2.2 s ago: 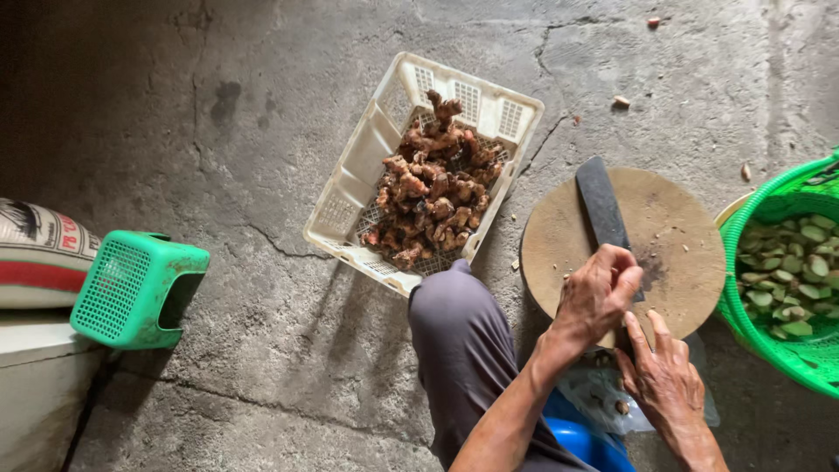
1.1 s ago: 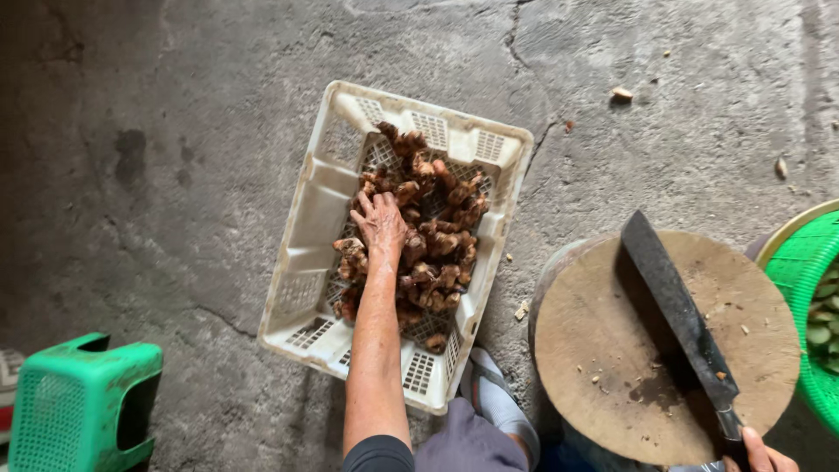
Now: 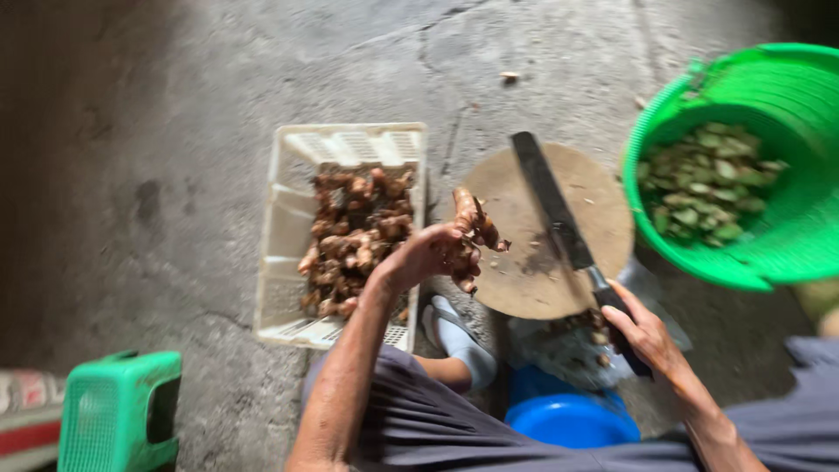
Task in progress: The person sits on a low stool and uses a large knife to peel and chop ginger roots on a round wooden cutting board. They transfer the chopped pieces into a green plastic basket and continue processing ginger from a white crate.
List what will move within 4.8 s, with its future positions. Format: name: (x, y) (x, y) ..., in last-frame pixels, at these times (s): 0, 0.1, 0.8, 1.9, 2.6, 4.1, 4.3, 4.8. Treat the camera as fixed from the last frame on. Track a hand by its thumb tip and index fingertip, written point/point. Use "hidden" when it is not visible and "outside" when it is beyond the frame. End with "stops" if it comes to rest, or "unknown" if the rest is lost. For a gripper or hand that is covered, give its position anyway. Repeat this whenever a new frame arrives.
large knife with black handle: (561, 226) (557, 233) (545, 234) (571, 232) (566, 221) (550, 222) (554, 215) (555, 216)
branched ginger root: (472, 236) (508, 248) (532, 259) (533, 263) (512, 247) (540, 268) stops
left hand: (455, 232)/(475, 236) (499, 240)/(516, 246) (516, 245)/(530, 250) (525, 266)/(531, 263) (500, 251)/(508, 251) (532, 294)/(516, 276) (524, 294)/(511, 280) (517, 299)/(504, 294)

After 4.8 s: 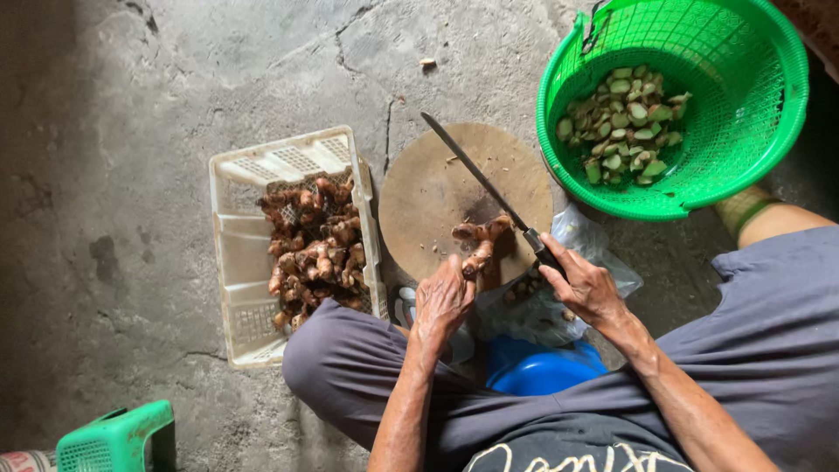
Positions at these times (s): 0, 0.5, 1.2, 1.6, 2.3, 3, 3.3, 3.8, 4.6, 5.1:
large knife with black handle: (489, 187) (490, 186) (632, 127) (491, 181) (475, 181) (483, 132) (477, 172) (482, 145) (469, 178) (484, 154)
branched ginger root: (482, 243) (479, 240) (562, 219) (476, 229) stops
left hand: (470, 274)/(457, 271) (463, 258)/(470, 256) (550, 252)/(538, 248) (472, 256)/(451, 255) (479, 254)/(459, 254) stops
right hand: (544, 267)/(546, 228) (546, 267)/(547, 229) (644, 253)/(663, 209) (543, 263)/(550, 223) (537, 259)/(535, 220) (548, 248)/(555, 204) (539, 254)/(540, 216) (546, 251)/(551, 210) (534, 258)/(531, 221) (544, 255)/(546, 214)

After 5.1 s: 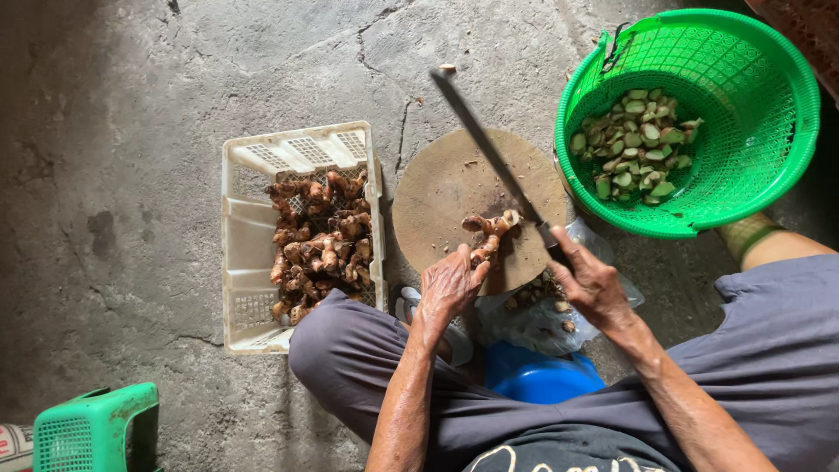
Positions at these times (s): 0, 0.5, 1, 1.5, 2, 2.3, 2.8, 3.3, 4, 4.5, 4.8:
large knife with black handle: (499, 165) (479, 170) (485, 173) (484, 194) (477, 175) (477, 185) (486, 195) (479, 196) (477, 210) (610, 151) (507, 192)
left hand: (486, 263)/(464, 264) (487, 265)/(464, 265) (488, 263)/(466, 263) (485, 262)/(465, 262) (488, 262)/(467, 263) (490, 263)/(470, 263) (487, 264)/(469, 263) (488, 262)/(466, 262) (486, 265)/(466, 266) (476, 258)/(458, 254) (464, 247)/(449, 241)
right hand: (551, 268)/(556, 229) (547, 276)/(551, 236) (549, 274)/(552, 235) (546, 268)/(542, 235) (542, 277)/(543, 239) (543, 279)/(545, 238) (543, 274)/(539, 240) (538, 280)/(539, 241) (541, 290)/(538, 253) (623, 256)/(643, 221) (560, 281)/(568, 244)

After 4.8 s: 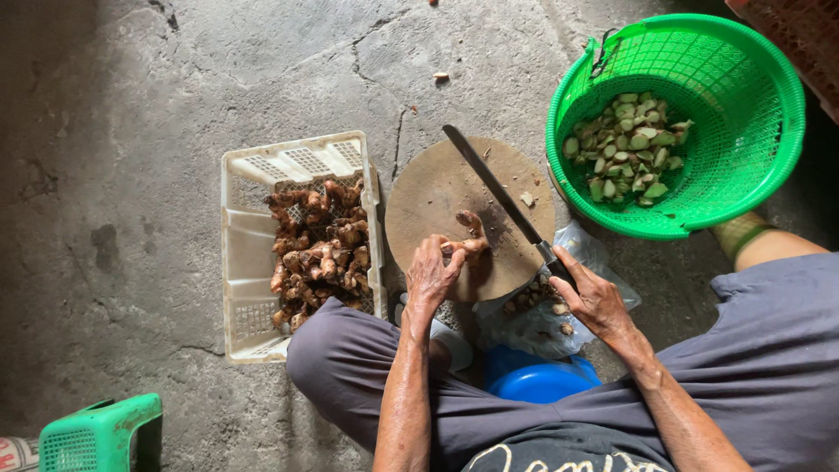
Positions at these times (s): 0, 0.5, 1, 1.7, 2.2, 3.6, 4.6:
large knife with black handle: (501, 195) (503, 202) (503, 197) (510, 201) (506, 195) (482, 211) (590, 153)
branched ginger root: (471, 240) (470, 240) (470, 240) (497, 251) (492, 248) (485, 247) (487, 237)
round wooden cutting board: (469, 219) (472, 219) (481, 214) stops
left hand: (460, 250)/(446, 245) (411, 239)/(391, 231) (420, 244)/(390, 227) (477, 259)/(468, 251) (472, 245)/(467, 222) (471, 242)/(463, 222) (473, 244)/(460, 227)
right hand: (555, 283)/(562, 246) (552, 284)/(557, 247) (548, 285)/(554, 249) (555, 285)/(562, 251) (550, 284)/(558, 246) (543, 293)/(542, 256) (618, 233)/(631, 198)

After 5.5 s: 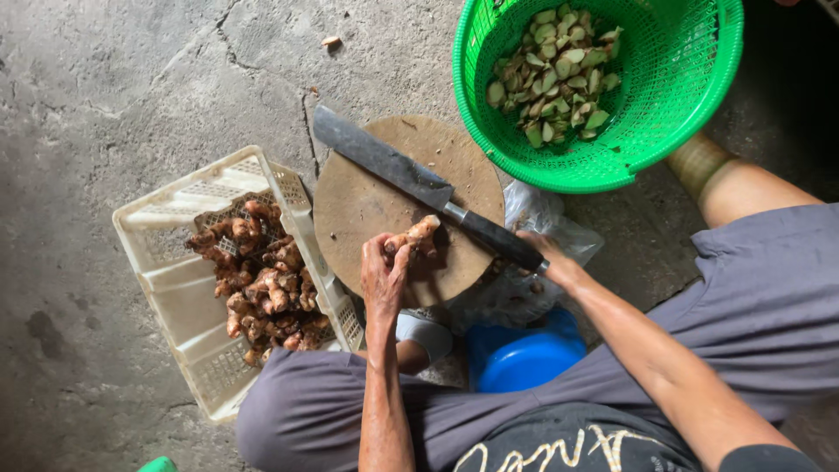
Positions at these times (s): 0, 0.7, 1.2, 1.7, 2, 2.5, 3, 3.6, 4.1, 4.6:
large knife with black handle: (406, 174) (406, 174) (406, 174) (406, 174) (406, 174) (405, 177) (432, 184) (399, 203) (399, 196) (392, 209)
left hand: (404, 250)/(390, 240) (404, 248)/(394, 240) (407, 253)/(397, 242) (411, 248)/(397, 238) (407, 250)/(392, 239) (398, 262)/(390, 242) (401, 262)/(387, 246) (397, 268)/(386, 251) stops
right hand: (507, 254)/(510, 240) (524, 212)/(515, 215) (502, 173)/(491, 166) (515, 211)/(515, 230) (551, 205)/(552, 189) (478, 256)/(459, 222) (511, 256)/(504, 230) (475, 270)/(462, 235) (479, 262)/(464, 228) (477, 271)/(462, 237)

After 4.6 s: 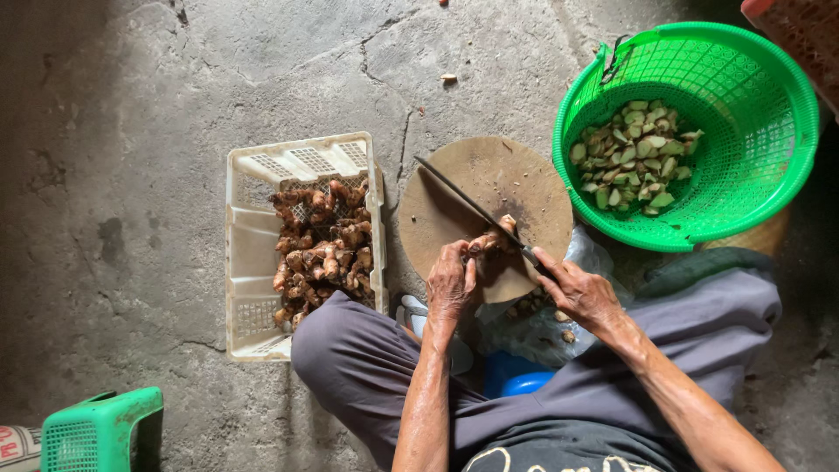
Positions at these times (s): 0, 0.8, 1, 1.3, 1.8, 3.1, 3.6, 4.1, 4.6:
large knife with black handle: (477, 208) (478, 209) (471, 202) (477, 209) (477, 215) (471, 213) (462, 228) (462, 222) (462, 231)
branched ginger root: (485, 243) (482, 240) (475, 239) (479, 243) (479, 245) (473, 250) (473, 257) (476, 254) (473, 260)
right hand: (544, 280)/(541, 245) (542, 281)/(538, 245) (540, 289)/(536, 254) (539, 280)/(535, 246) (537, 286)/(535, 250) (532, 283)/(528, 248) (526, 299)/(520, 265) stops

